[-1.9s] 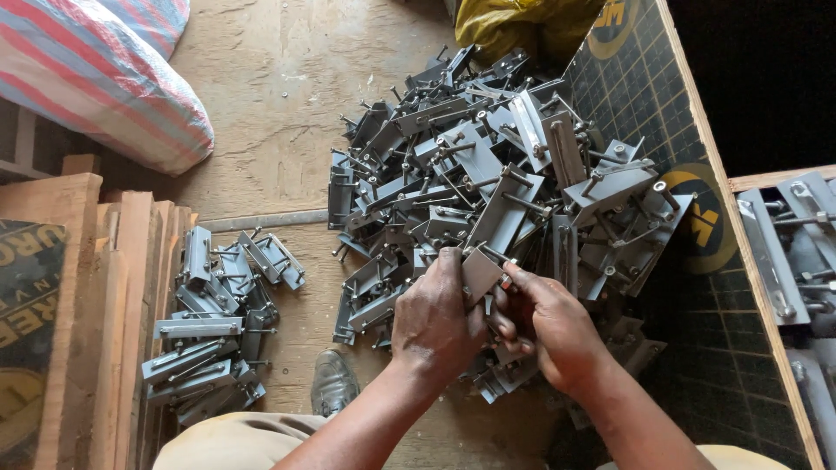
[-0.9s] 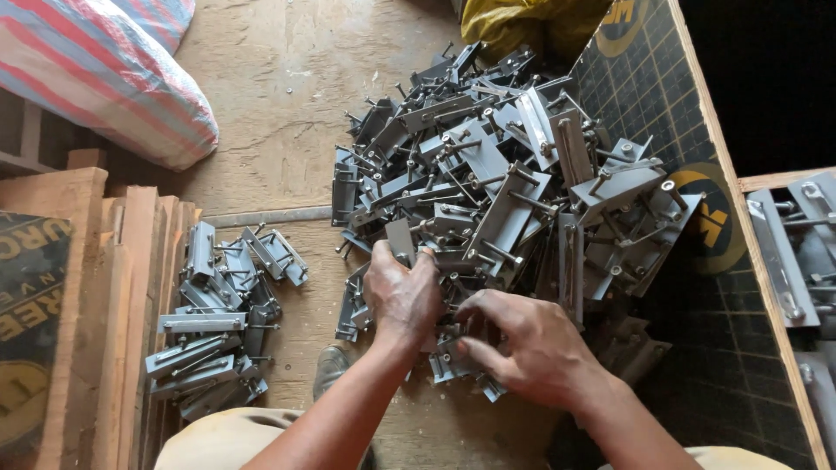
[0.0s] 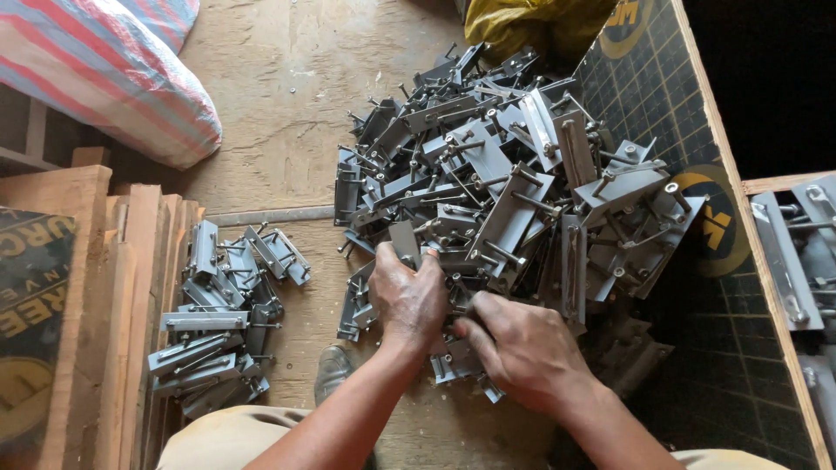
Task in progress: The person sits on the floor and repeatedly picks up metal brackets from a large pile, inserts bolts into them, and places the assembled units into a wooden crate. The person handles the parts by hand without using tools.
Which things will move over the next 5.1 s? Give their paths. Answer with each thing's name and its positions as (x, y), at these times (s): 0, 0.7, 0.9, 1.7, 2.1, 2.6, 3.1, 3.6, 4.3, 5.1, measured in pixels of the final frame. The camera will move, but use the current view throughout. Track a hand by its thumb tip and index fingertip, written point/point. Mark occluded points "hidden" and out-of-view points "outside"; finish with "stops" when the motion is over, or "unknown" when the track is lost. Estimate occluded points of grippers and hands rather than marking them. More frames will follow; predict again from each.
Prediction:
grey metal angle bracket with bolts: (422, 277) (421, 273) (421, 273) (425, 273) (429, 277) (439, 285) (441, 287) (440, 290) (440, 290) (454, 285)
left hand: (426, 251)/(410, 268) (427, 246)/(412, 264) (429, 243)/(416, 260) (434, 241)/(419, 258) (436, 243)/(425, 245) (443, 252)/(438, 245) (447, 250)/(440, 249) (446, 254)/(441, 249) (445, 255)/(439, 248) (446, 227)/(481, 245)
right hand: (459, 327)/(477, 320) (459, 323)/(477, 324) (463, 316)/(482, 330) (460, 320)/(488, 330) (453, 324)/(482, 319) (456, 332)/(449, 292) (456, 328)/(473, 318) (458, 334)/(459, 297) (461, 333)/(451, 308) (504, 270)/(491, 287)

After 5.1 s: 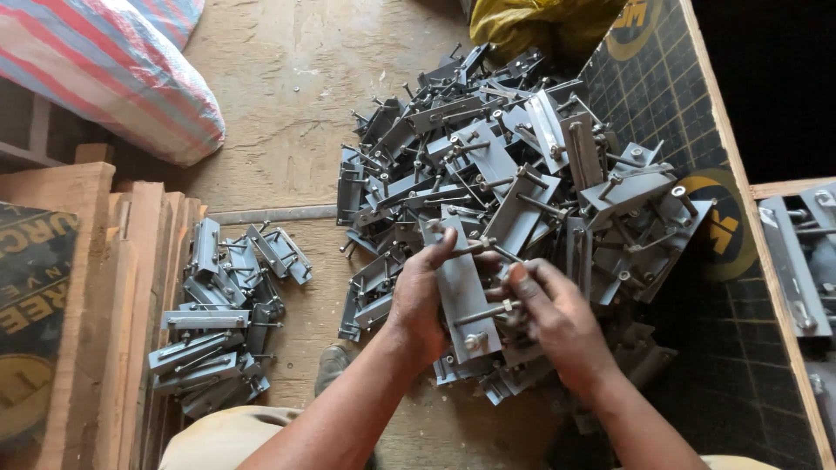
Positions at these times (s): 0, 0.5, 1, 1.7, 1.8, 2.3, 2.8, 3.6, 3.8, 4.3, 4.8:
grey metal angle bracket with bolts: (462, 289) (487, 301) (448, 273) (233, 251) (243, 247) (249, 250) stops
grey metal angle bracket with bolts: (519, 214) (519, 214) (519, 214) (519, 214) (519, 214) (519, 214) (519, 214) (500, 224) (464, 250) (445, 247) (463, 269)
left hand: (455, 229)/(490, 249) (472, 246)/(509, 259) (408, 246)/(415, 253) (225, 260)/(218, 243) (244, 268)/(242, 254) (287, 264)/(280, 259) (404, 229)/(409, 235) (471, 209)/(458, 215) (468, 201)/(475, 228) (456, 197)/(453, 223) (486, 216)/(486, 245)
right hand: (514, 274)/(499, 290) (517, 303)/(498, 277) (485, 258)/(449, 259) (245, 266)/(240, 238) (249, 269)/(240, 249) (276, 299)/(278, 290) (485, 285)/(486, 277) (501, 247)/(513, 250) (467, 269)/(471, 272) (503, 237)/(500, 231) (517, 222)/(507, 250)

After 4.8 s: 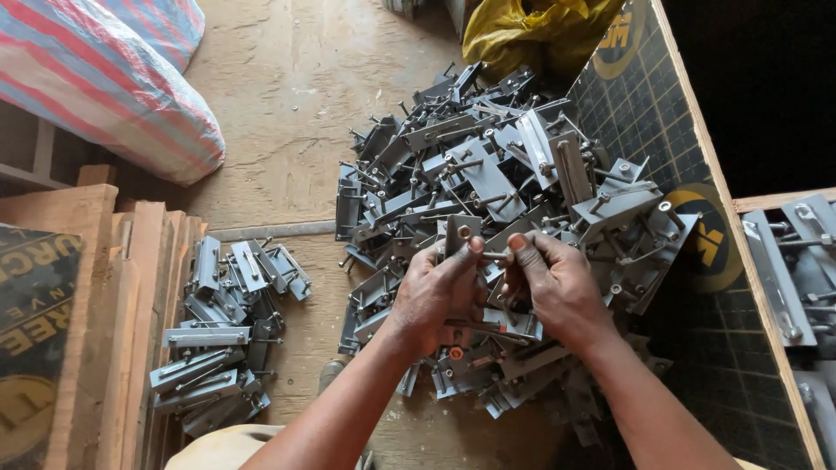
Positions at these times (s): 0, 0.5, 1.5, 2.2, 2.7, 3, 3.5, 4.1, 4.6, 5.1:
grey metal angle bracket with bolts: (461, 286) (461, 289) (461, 290) (477, 305) (478, 310) (471, 301) (464, 298) stops
left hand: (482, 236)/(482, 264) (482, 238)/(485, 266) (487, 230)/(484, 265) (478, 253)/(491, 283) (481, 257)/(494, 285) (467, 242)/(483, 275) (471, 241)/(481, 275) (479, 242)/(490, 280) stops
right hand: (512, 240)/(503, 268) (517, 238)/(502, 275) (473, 294)/(490, 269) (521, 254)/(503, 274) (529, 256)/(509, 281) (510, 247)/(486, 263) (512, 250)/(500, 256) (514, 241)/(514, 295) (506, 250)/(499, 264) (504, 251)/(500, 279)

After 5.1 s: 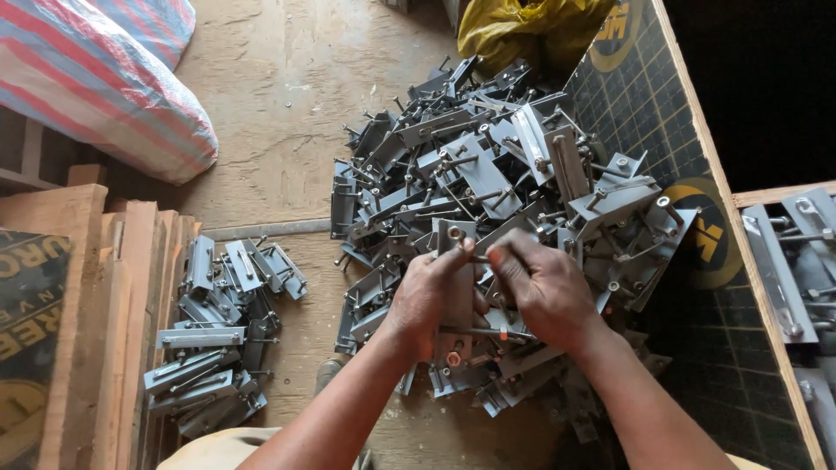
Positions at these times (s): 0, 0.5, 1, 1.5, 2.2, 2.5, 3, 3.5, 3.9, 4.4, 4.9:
grey metal angle bracket with bolts: (455, 291) (455, 292) (455, 293) (447, 282) (435, 273) (426, 271) (428, 272) (427, 270) (429, 269) (429, 271) (437, 273)
left hand: (471, 237)/(479, 272) (470, 238)/(483, 273) (474, 239)/(483, 274) (455, 227)/(467, 263) (435, 219)/(451, 252) (421, 216)/(441, 246) (428, 217)/(448, 247) (425, 215)/(444, 247) (429, 216)/(446, 246) (429, 217)/(447, 247) (435, 219)/(459, 251)
right hand: (496, 245)/(493, 274) (490, 248)/(488, 279) (498, 237)/(501, 286) (481, 275)/(488, 283) (474, 263)/(493, 311) (465, 290)/(490, 316) (465, 273)/(489, 310) (460, 297)/(473, 290) (463, 283)/(477, 308) (458, 290)/(471, 292) (466, 267)/(494, 313)

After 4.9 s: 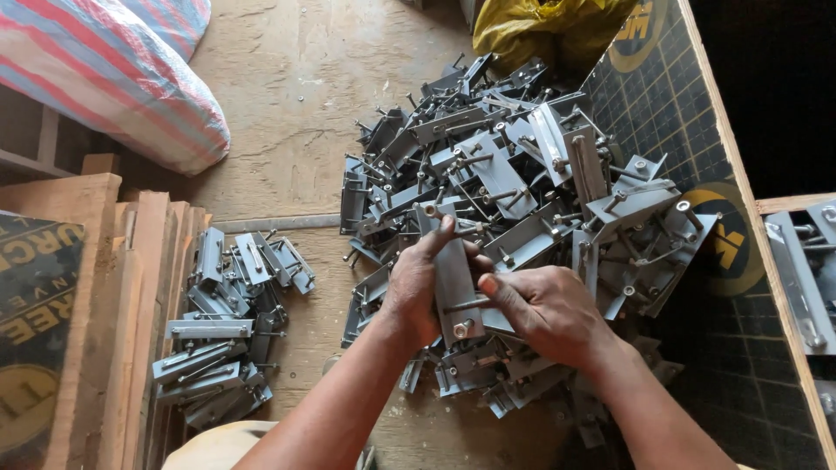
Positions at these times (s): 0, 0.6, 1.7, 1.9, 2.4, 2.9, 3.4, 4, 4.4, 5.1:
grey metal angle bracket with bolts: (452, 273) (471, 281) (483, 299) (483, 298) (482, 299) (478, 295) (481, 298) (482, 300) (480, 297) (488, 297)
left hand: (452, 218)/(475, 251) (485, 237)/(481, 237) (484, 234)/(491, 249) (482, 233)/(488, 250) (481, 235)/(487, 250) (474, 230)/(483, 248) (482, 235)/(491, 251) (483, 235)/(491, 251) (482, 233)/(490, 249) (494, 239)/(502, 253)
right hand: (483, 269)/(509, 316) (503, 252)/(513, 222) (546, 221)/(516, 284) (531, 241)/(519, 250) (531, 231)/(506, 277) (524, 247)/(514, 246) (530, 234)/(510, 276) (529, 239)/(514, 264) (521, 237)/(510, 282) (528, 238)/(512, 277)

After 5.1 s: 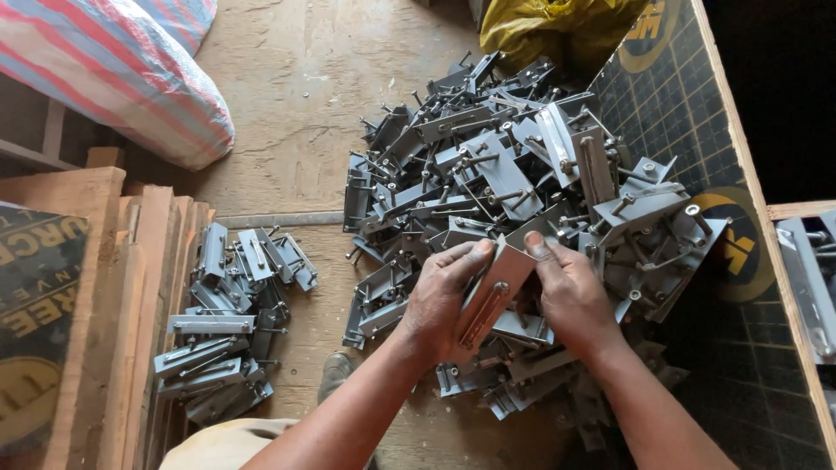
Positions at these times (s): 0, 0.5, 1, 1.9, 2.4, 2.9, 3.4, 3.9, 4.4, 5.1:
grey metal angle bracket with bolts: (491, 299) (477, 297) (437, 257) (440, 262) (441, 262) (443, 265) (441, 268) (443, 269) (460, 274) (370, 274)
left hand: (499, 241)/(507, 255) (477, 231)/(488, 242) (452, 216)/(432, 234) (453, 215)/(442, 230) (448, 221)/(437, 233) (445, 223)/(436, 232) (441, 221)/(446, 235) (442, 222)/(450, 234) (464, 233)/(455, 230) (349, 254)/(361, 231)
right hand: (533, 240)/(516, 279) (535, 228)/(515, 275) (484, 301)/(478, 294) (480, 295)/(484, 304) (476, 313)/(480, 305) (476, 301)/(500, 323) (477, 310)/(478, 309) (477, 294)/(510, 323) (477, 280)/(473, 267) (378, 287)/(390, 250)

